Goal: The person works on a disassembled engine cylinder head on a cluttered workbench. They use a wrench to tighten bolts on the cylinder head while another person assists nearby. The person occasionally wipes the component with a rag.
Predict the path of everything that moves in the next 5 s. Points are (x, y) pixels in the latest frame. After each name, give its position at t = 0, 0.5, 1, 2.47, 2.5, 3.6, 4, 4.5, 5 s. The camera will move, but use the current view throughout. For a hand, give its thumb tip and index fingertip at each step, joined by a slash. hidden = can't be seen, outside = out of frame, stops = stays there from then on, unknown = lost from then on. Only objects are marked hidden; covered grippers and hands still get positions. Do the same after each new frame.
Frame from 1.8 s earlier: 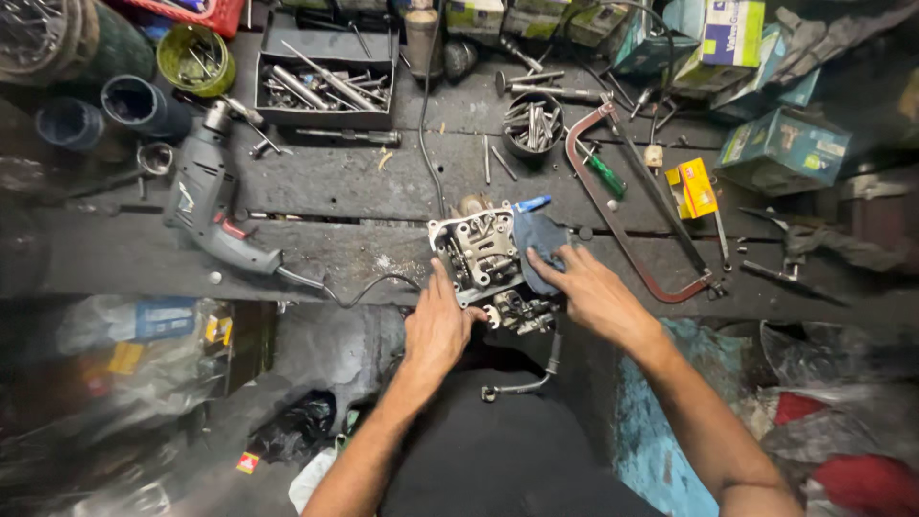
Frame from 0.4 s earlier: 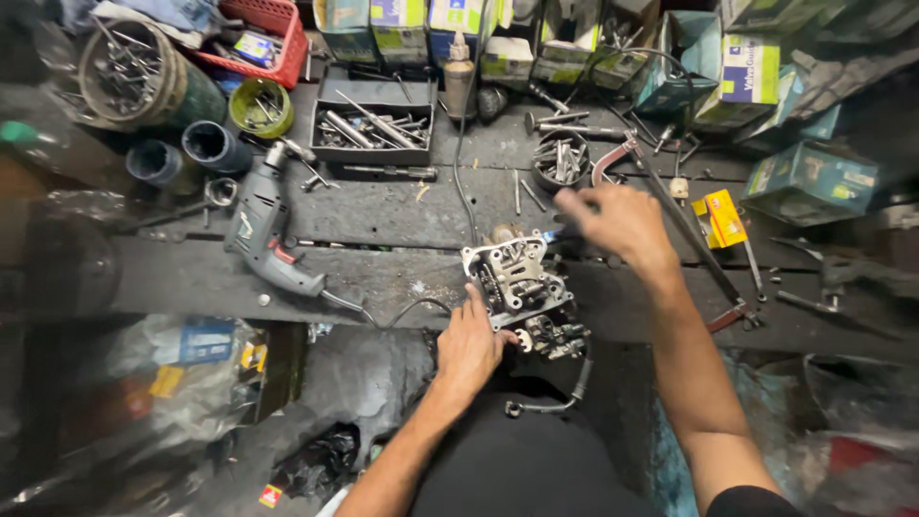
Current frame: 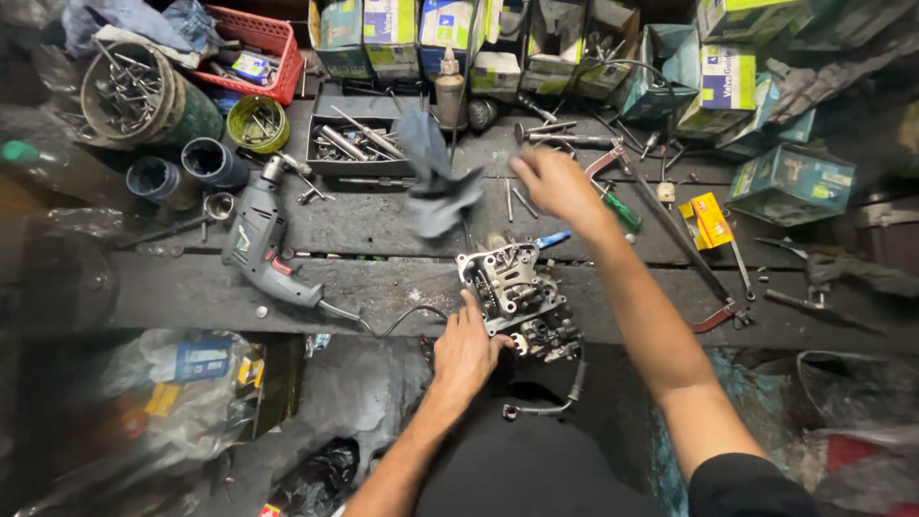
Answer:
engine cylinder head: (513, 290) (510, 285) (508, 283) (503, 302) (501, 298) (502, 342) (557, 337) stops
blue denim rag: (435, 180) (470, 201) stops
left hand: (512, 340)/(461, 291) (510, 334)/(460, 286) (510, 335)/(458, 286) (495, 339)/(465, 313) (494, 338)/(465, 313) (467, 356)/(463, 306) (498, 411)/(476, 395) (484, 450)/(470, 443) (552, 415)/(512, 375)
right hand: (508, 172)/(513, 167) (519, 201)/(528, 201) (507, 218)/(529, 206) (565, 302)/(553, 306) (563, 303)/(553, 308) (507, 402)/(540, 375) (538, 466)/(538, 472) (557, 481)/(545, 469) (629, 457)/(614, 452)

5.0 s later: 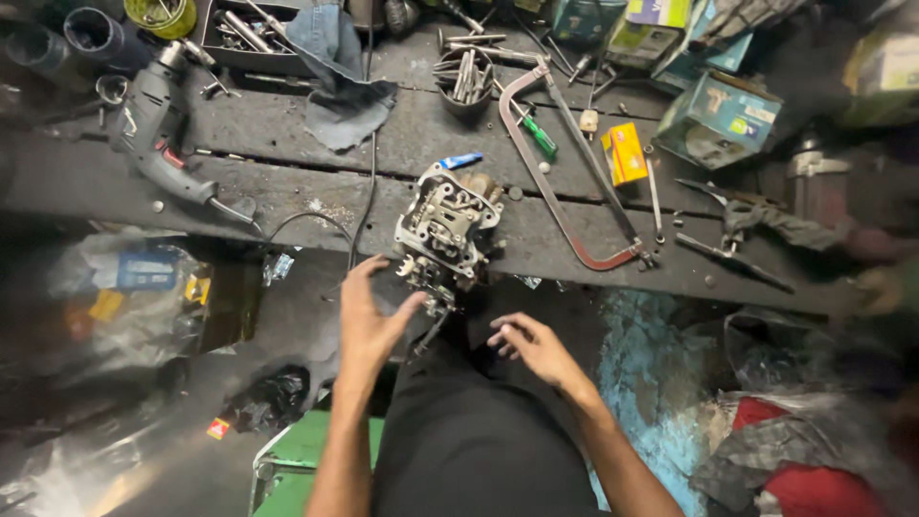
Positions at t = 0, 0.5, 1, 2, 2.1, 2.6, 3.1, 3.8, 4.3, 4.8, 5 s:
engine cylinder head: (448, 230) (456, 230) (451, 242) (455, 240) (455, 239) (458, 237) (462, 219) (460, 231) (455, 248) (459, 238) (458, 230)
left hand: (421, 298)/(379, 264) (468, 289)/(410, 218) (450, 308)/(415, 227) (449, 309)/(420, 227) (448, 308)/(420, 226) (452, 298)/(421, 220) (462, 298)/(426, 229) (439, 303)/(413, 247) (437, 317)/(405, 261) (447, 310)/(407, 252) (448, 308)/(407, 252)
right hand: (506, 329)/(495, 326) (519, 220)/(515, 211) (520, 229)/(514, 234) (532, 225)/(521, 235) (532, 225)/(521, 234) (530, 241)/(528, 248) (503, 276)/(503, 278) (490, 279)/(491, 279) (521, 254)/(521, 263) (506, 270)/(503, 280) (492, 274)/(490, 279)

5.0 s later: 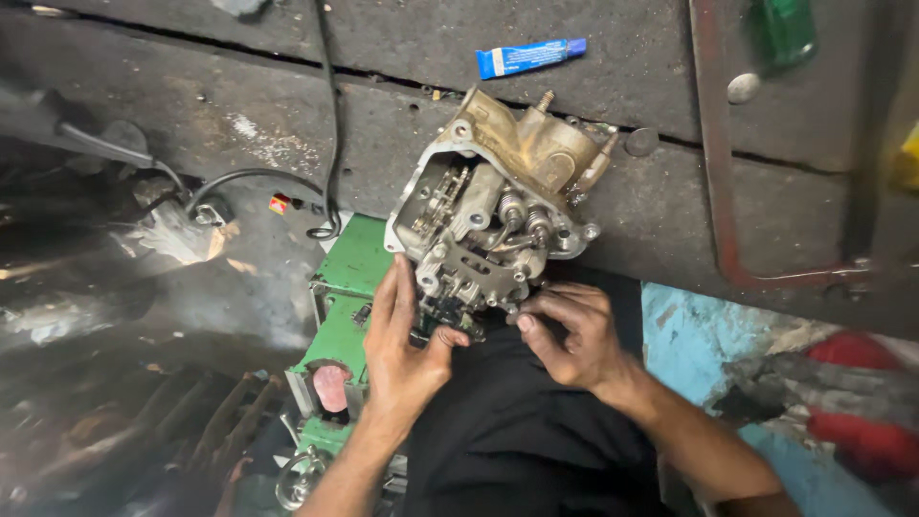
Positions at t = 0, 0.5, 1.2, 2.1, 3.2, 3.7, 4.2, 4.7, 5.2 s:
engine cylinder head: (491, 213) (498, 243) (479, 253) (414, 225) stops
blue denim rag: (241, 7) (241, 7) (241, 7) (241, 7) (573, 312) (589, 296) (501, 313) (519, 274) (801, 166)
left hand: (456, 332)/(401, 255) (464, 347)/(412, 280) (431, 352)/(397, 326) outside (603, 511)/outside (594, 407)/(399, 442) (477, 435)/(409, 499) (502, 369)/(520, 358) (463, 393)/(485, 451)
right hand: (525, 319)/(522, 318) (509, 336)/(526, 324) (514, 347)/(518, 320) (508, 359)/(513, 333) (618, 378)/(534, 256) (650, 291)/(574, 221) (602, 294)/(521, 223) (549, 294)/(496, 218) outside/(827, 113)

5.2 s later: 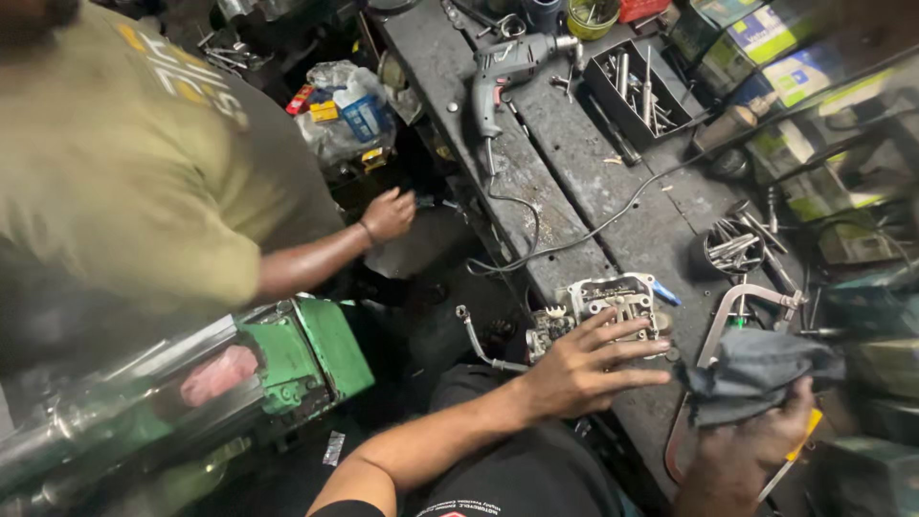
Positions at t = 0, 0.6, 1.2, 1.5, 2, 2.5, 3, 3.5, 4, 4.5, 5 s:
engine cylinder head: (606, 313) (606, 313) (606, 313) (606, 313) (606, 313) (606, 313) (606, 313) (615, 318) (591, 297) (563, 312) (567, 305)
blue denim rag: (754, 373) (692, 394) (794, 493) (678, 381) (612, 317) (712, 465) (684, 403) stops
thin metal file: (825, 503) (825, 503) (825, 503) (825, 503) (825, 503) (825, 503) (825, 503) outside (684, 428) (619, 333) (622, 333)
left hand: (623, 375)/(669, 376) (663, 432)/(675, 431) outside (706, 452)/(723, 435) (660, 267)/(670, 287) outside/(722, 488) (652, 412)/(674, 402) (627, 330)/(642, 313) (603, 354)/(616, 334) (611, 347)/(628, 296) (619, 340)/(633, 288)
right hand: (801, 381)/(773, 347) (730, 419)/(699, 380) outside (642, 449)/(647, 417) (696, 456)/(680, 406) (766, 497)/(739, 453) outside outside (717, 416)/(719, 399) (620, 357)/(629, 350) (623, 355)/(633, 346)

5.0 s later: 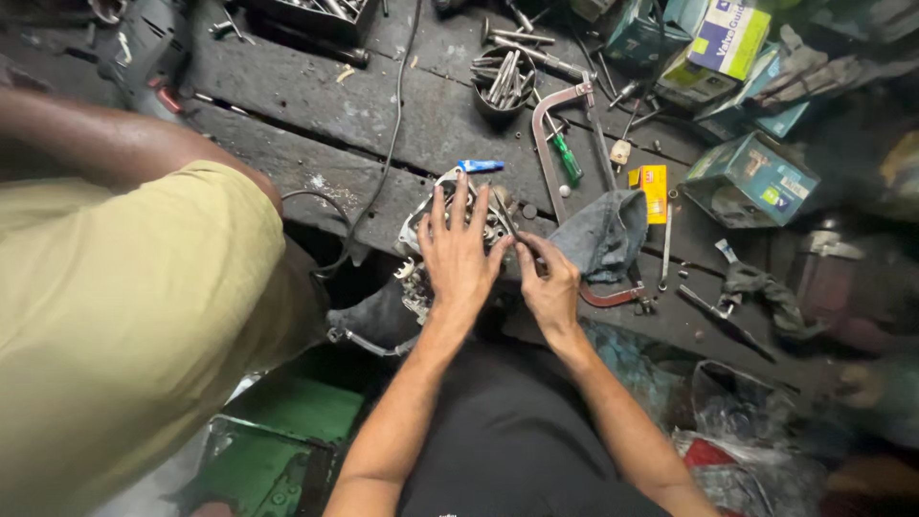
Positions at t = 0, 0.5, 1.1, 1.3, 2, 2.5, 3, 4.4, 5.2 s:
thin metal file: (510, 224) (512, 224) (517, 229) (508, 200) (514, 229) (503, 211) (510, 232) (505, 213) (508, 231)

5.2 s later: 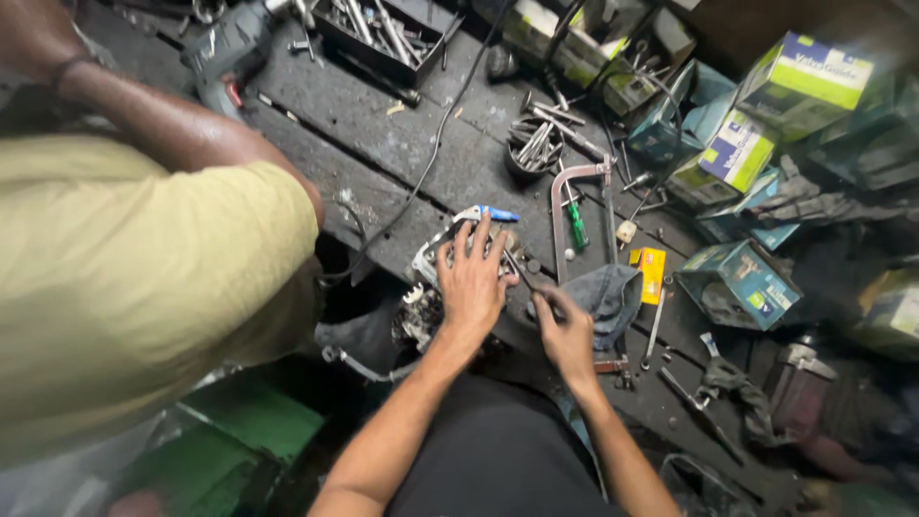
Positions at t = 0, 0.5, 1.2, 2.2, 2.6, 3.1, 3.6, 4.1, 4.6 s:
engine cylinder head: (459, 270) (464, 261) (459, 265) (463, 258) (460, 257) (458, 258) (459, 260) (457, 254) (456, 251)
thin metal file: (521, 273) (520, 258) (515, 264) (522, 262) (522, 273) (518, 255) (527, 265) (524, 253) (517, 247)

